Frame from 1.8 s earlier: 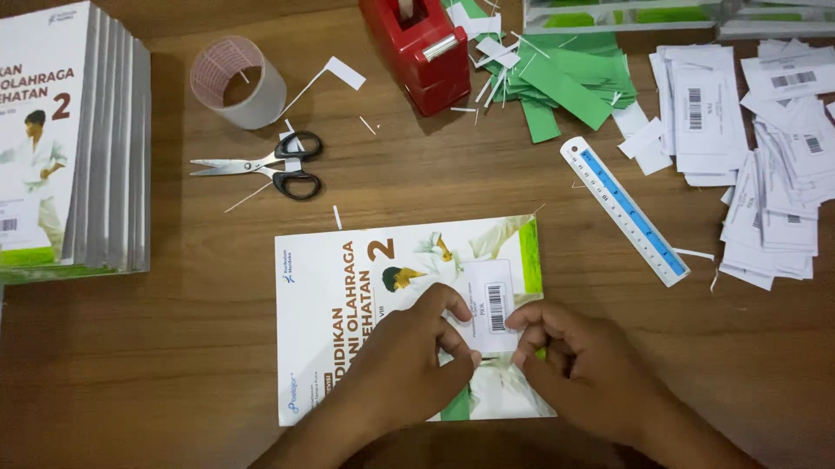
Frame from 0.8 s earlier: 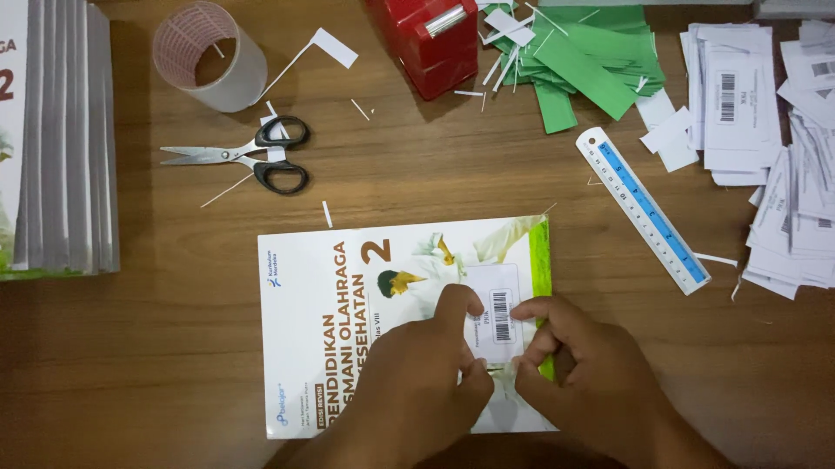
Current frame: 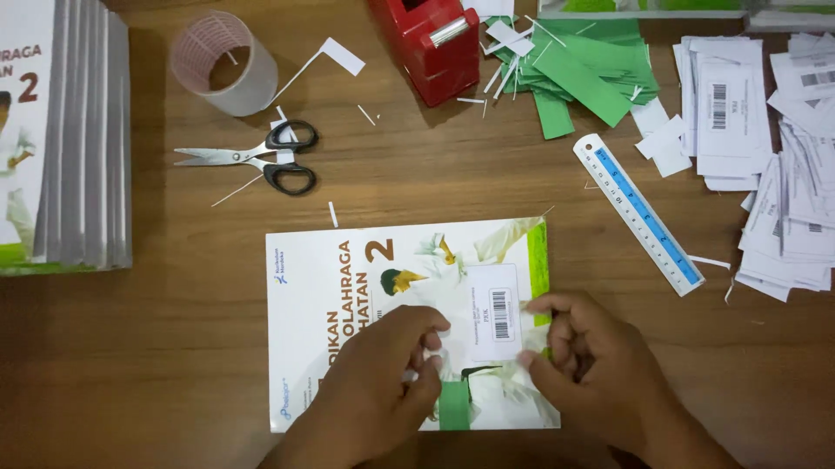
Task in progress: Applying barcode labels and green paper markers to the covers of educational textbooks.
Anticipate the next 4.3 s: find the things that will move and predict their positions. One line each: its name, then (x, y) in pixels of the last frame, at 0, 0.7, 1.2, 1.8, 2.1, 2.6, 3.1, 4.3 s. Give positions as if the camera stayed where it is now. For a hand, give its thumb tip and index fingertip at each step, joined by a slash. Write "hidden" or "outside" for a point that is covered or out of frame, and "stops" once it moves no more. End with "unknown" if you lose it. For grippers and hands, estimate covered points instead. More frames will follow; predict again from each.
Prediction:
textbook with barcode label and green marker: (410, 324) (410, 324) (410, 324) (402, 344) (414, 359) (457, 382) (479, 374) (471, 285)
left hand: (430, 369)/(442, 331) (501, 382)/(439, 308) (468, 364)/(445, 313) outside/(412, 444) outside/(287, 425) (358, 430)/(301, 349) outside/(352, 399) (274, 468)/(308, 415)
right hand: (529, 366)/(530, 312) (528, 364)/(534, 325) (523, 360)/(529, 331) (483, 300)/(471, 251) (485, 326)/(493, 270) (545, 421)/(542, 358) (566, 430)/(566, 381) (569, 256)/(573, 210)

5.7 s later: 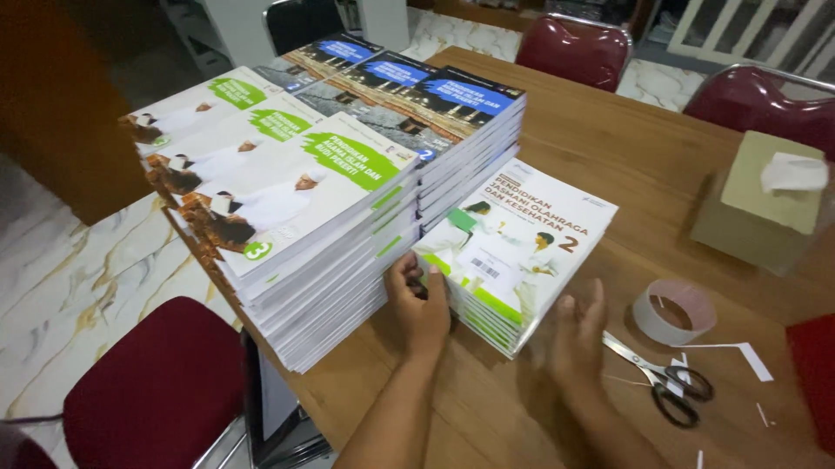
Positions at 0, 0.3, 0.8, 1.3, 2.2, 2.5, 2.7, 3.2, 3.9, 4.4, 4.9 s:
left hand: (435, 273)/(415, 255) (435, 276)/(419, 260) (472, 311)/(465, 303) outside outside outside outside outside outside outside outside
right hand: (569, 303)/(597, 282) (523, 314)/(563, 281) (568, 444)/(557, 437) outside outside outside outside outside outside outside outside

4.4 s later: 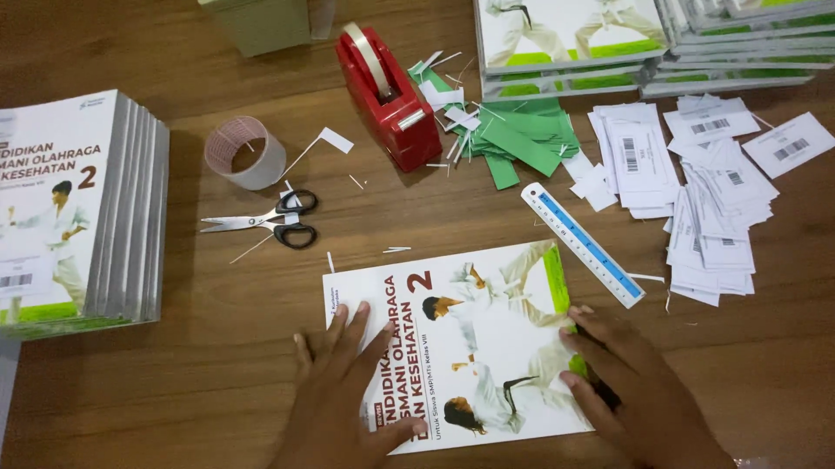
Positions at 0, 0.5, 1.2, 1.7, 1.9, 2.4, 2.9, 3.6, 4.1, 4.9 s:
textbook with karate cover, unlabeled: (451, 347) (456, 341) (461, 316) stops
green paper strip: (522, 147) (522, 147) (522, 147) (516, 169) (511, 185) (361, 202) (278, 236) (312, 228) (427, 190) (414, 200)
black-handled scissors: (265, 220) (265, 220) (265, 220) (265, 220) (265, 220) (265, 220) (289, 223) (386, 192) (517, 154) (502, 159)
left hand: (414, 417)/(382, 335) (427, 382)/(397, 304) (549, 223)/(534, 176) (524, 193)/(515, 190) (499, 178)/(492, 174) (344, 190)/(351, 171) (256, 234)/(236, 222) (297, 240)/(289, 222) (422, 193)/(392, 149) (433, 194)/(437, 177)
right hand: (568, 391)/(565, 344) (567, 378)/(566, 332) (564, 173)/(559, 147) (557, 181)/(558, 184) (526, 218)/(526, 204) (497, 261)/(495, 245) (308, 238)/(303, 213) (399, 233)/(397, 198) (471, 188)/(490, 178) (464, 194)/(478, 183)

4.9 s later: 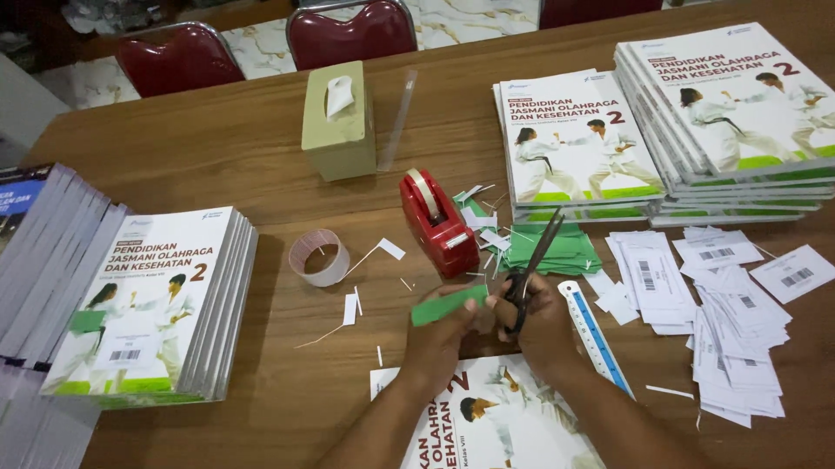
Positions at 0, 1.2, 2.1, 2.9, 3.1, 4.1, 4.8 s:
green paper strip: (449, 305) (430, 274) (430, 274) (428, 274) (428, 274) (355, 305) (293, 374)
black-handled scissors: (527, 275) (481, 301) (481, 303) (480, 302) (480, 301) (472, 299) (376, 315)
left hand: (469, 306)/(471, 289) (462, 275)/(464, 279) (462, 276)/(462, 280) (462, 276)/(464, 281) (462, 277)/(461, 281) (383, 296)/(396, 300) (330, 358)/(321, 338)
right hand: (494, 305)/(507, 295) (468, 332)/(470, 330) (469, 334)/(466, 329) (466, 340)/(473, 338) (466, 339)/(474, 339) (467, 338)/(471, 322) (395, 337)/(400, 314)

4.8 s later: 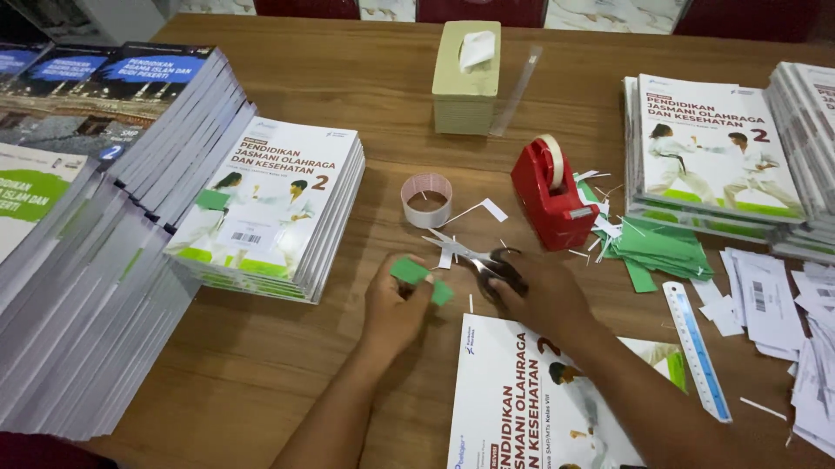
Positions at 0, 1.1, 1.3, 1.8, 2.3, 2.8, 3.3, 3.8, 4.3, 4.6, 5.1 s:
textbook with karate cover, unlabeled: (568, 410) (572, 417) (566, 413) (525, 357) stops
green paper strip: (421, 280) (671, 422) (671, 463) (658, 420) (658, 420) (658, 420) (620, 396) (618, 417) (636, 408) (641, 408) (643, 415)
black-handled scissors: (475, 259) (464, 245) stops
blue and white ruler: (697, 352) (697, 352) (697, 352) (698, 346) (698, 346) (740, 327) (733, 358) (634, 464) (631, 452) (634, 453) (644, 449)
left hand: (430, 284)/(423, 265) (561, 458)/(562, 366) (548, 448)/(549, 351) (526, 417)/(528, 332) (525, 413)/(523, 332) (512, 396)/(521, 336) (569, 439)/(572, 398) (571, 449)/(575, 424) (583, 460)/(587, 408) stops
right hand: (491, 284)/(498, 264) (650, 400)/(631, 361) (629, 440)/(606, 399) (688, 357)/(719, 369) (706, 368)/(715, 369) (752, 354)/(736, 332) (720, 362)/(716, 356) outside/(633, 433) outside/(646, 440) outside/(650, 436) outside/(657, 425)

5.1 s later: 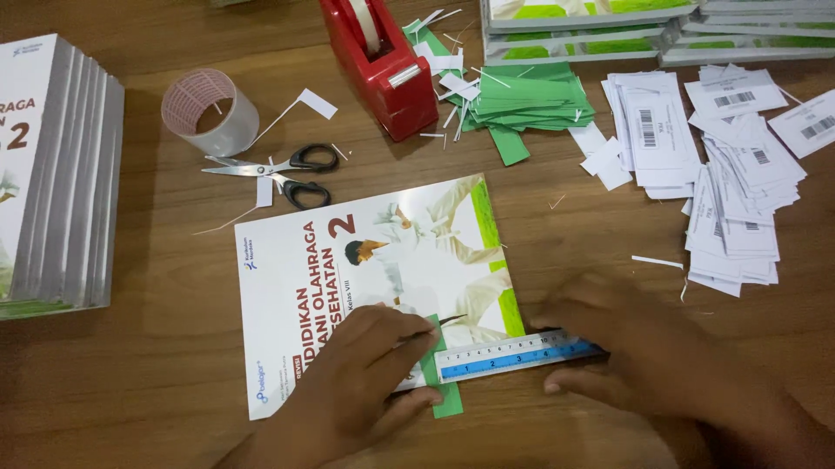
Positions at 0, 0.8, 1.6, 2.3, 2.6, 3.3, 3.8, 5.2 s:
green paper strip: (441, 366) (442, 368) (430, 385) (415, 389) (414, 389) (413, 391) (412, 391) (395, 416)
blue and white ruler: (519, 353) (519, 358) (503, 364) (494, 363) (493, 363) (492, 365) (491, 366) (368, 354)
left hand: (439, 397)/(436, 338) (438, 400)/(434, 340) (438, 415)/(434, 352) (432, 423)/(429, 360) (432, 422)/(430, 360) (431, 421)/(430, 359) (432, 422)/(429, 360) (428, 429)/(424, 370)
right hand: (552, 388)/(532, 322) (553, 378)/(534, 340) (556, 379)/(533, 339) (559, 383)/(533, 341) (561, 384)/(530, 340) (557, 383)/(533, 340) (561, 384)/(530, 338) (466, 382)/(448, 346)

